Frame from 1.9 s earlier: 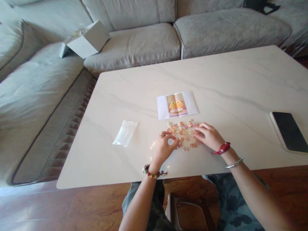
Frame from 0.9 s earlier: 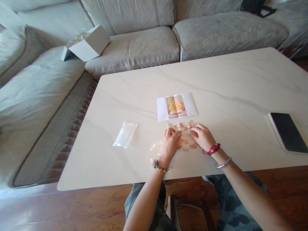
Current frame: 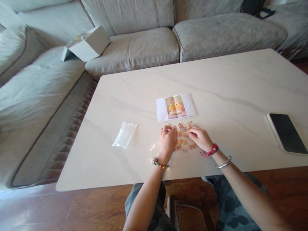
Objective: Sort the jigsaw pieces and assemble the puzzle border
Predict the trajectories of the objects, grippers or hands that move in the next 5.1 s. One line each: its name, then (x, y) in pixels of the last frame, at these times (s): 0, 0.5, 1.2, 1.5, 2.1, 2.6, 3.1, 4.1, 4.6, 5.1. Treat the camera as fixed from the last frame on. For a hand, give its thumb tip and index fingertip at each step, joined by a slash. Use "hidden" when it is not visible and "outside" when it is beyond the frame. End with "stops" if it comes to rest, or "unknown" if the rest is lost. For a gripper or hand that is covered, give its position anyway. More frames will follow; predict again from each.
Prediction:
heap of colorful jigsaw pieces: (183, 137) (182, 137) (184, 139) (183, 140) (180, 137) (181, 137) (181, 137) (184, 136) (189, 136) (185, 136)
left hand: (175, 132)/(177, 130) (175, 130)/(176, 129) (178, 135)/(175, 129) (176, 134)/(172, 126) (166, 130)/(168, 127) (177, 136)/(180, 134) (176, 138)/(177, 136) (171, 132)/(173, 128) (184, 138)/(187, 132) (169, 139)/(169, 130)
right hand: (189, 133)/(187, 136) (187, 131)/(185, 132) (181, 129)/(183, 132) (179, 128)/(181, 132) (188, 129)/(190, 134) (182, 135)/(180, 134) (182, 134)/(181, 135) (196, 125)/(193, 122) (199, 129)/(198, 127) (200, 130)/(196, 128)

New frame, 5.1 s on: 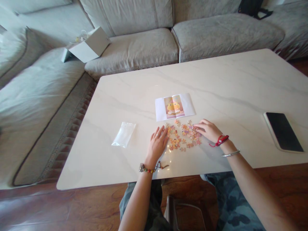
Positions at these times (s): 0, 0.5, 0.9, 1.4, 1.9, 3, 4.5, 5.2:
heap of colorful jigsaw pieces: (183, 135) (180, 135) (178, 137) (181, 139) (182, 139) (178, 139) (177, 136) (175, 135)
small bunch of jigsaw pieces: hidden hidden hidden hidden hidden hidden (193, 131) (205, 131)
left hand: (167, 138)/(168, 129) (159, 137)/(161, 133) (166, 127)/(166, 125) (169, 129)/(167, 132) (173, 144)/(173, 138) (171, 150)/(171, 148) (176, 156)/(177, 146) (175, 153)/(177, 149)
right hand: (198, 129)/(194, 128) (197, 130)/(193, 128) (178, 126)/(178, 124) (178, 125)/(179, 125) (193, 129)/(192, 129) (177, 126)/(177, 127) (189, 132)/(187, 126) (198, 142)/(197, 142)

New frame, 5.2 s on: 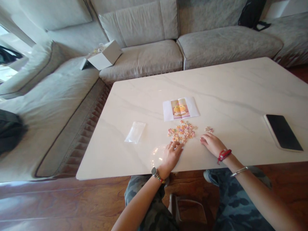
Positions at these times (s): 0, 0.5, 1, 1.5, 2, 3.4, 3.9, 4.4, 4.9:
left hand: (182, 150)/(184, 146) (173, 143)/(173, 140) (173, 144)/(174, 141) (180, 148)/(179, 145) (183, 148)/(183, 149) (182, 149)/(180, 149) (184, 152)/(182, 148) (175, 147)/(171, 142) (172, 145)/(173, 145)
right hand: (203, 140)/(201, 141) (197, 139)/(199, 140) (212, 130)/(210, 130) (203, 135)/(202, 132) (210, 132)/(210, 135) (202, 135)/(200, 132) (184, 150)/(183, 148) (210, 131)/(210, 127) (180, 148)/(177, 146)

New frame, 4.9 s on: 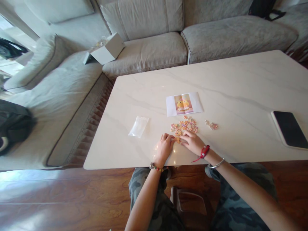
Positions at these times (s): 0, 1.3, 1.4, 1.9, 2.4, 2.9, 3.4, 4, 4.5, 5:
left hand: (174, 140)/(174, 139) (172, 140)/(172, 136) (172, 139)/(172, 136) (170, 138)/(169, 133) (170, 137)/(170, 133) (170, 137)/(170, 133) (170, 137)/(170, 133) (170, 137)/(170, 133) (178, 143)/(176, 138) (174, 141)/(174, 139)
right hand: (181, 143)/(179, 140) (213, 126)/(213, 127) (210, 125)/(208, 126) (189, 126)/(190, 127) (212, 124)/(214, 123) (196, 129)/(193, 128) (194, 130)/(194, 129) (196, 130)/(195, 129) (206, 125)/(206, 124) (187, 140)/(186, 138)

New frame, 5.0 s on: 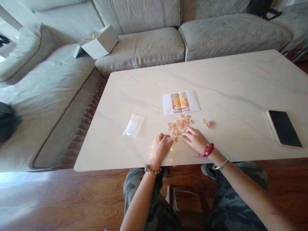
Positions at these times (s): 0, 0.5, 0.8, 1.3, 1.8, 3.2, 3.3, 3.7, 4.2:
left hand: (171, 141)/(171, 138) (169, 141)/(169, 139) (174, 141)/(174, 139) (167, 129)/(167, 127) (164, 129)/(165, 127) (170, 131)/(172, 128) (169, 131)/(171, 128) (168, 131)/(171, 128) (166, 130)/(167, 126)
right hand: (185, 139)/(183, 137) (176, 141)/(177, 140) (182, 139)/(184, 137) (176, 126)/(174, 126) (169, 125)/(171, 124) (177, 125)/(177, 124) (178, 125)/(178, 125) (174, 126)/(176, 125) (182, 117)/(183, 117)

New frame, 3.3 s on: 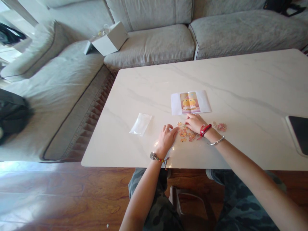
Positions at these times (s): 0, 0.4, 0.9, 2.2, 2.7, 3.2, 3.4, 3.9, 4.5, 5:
heap of colorful jigsaw pieces: (188, 132) (188, 132) (188, 132) (192, 125) (190, 127) (192, 129) (192, 129) (193, 129) (194, 127) (194, 126)
left hand: (177, 132)/(179, 128) (175, 132)/(178, 128) (174, 130)/(174, 126) (181, 139)/(185, 134) (177, 135)/(179, 131) (179, 137)/(178, 133) (176, 134)/(175, 131) (174, 134)/(175, 128) (185, 140)/(187, 136) (190, 143)/(189, 141)
right hand: (186, 125)/(186, 125) (182, 127)/(184, 126) (191, 117)/(192, 118) (190, 136)/(190, 136) (189, 135)/(189, 134) (202, 124)/(204, 124) (218, 123)/(221, 123) (218, 124)/(219, 122) (199, 135)/(195, 132) (200, 135)/(199, 134)

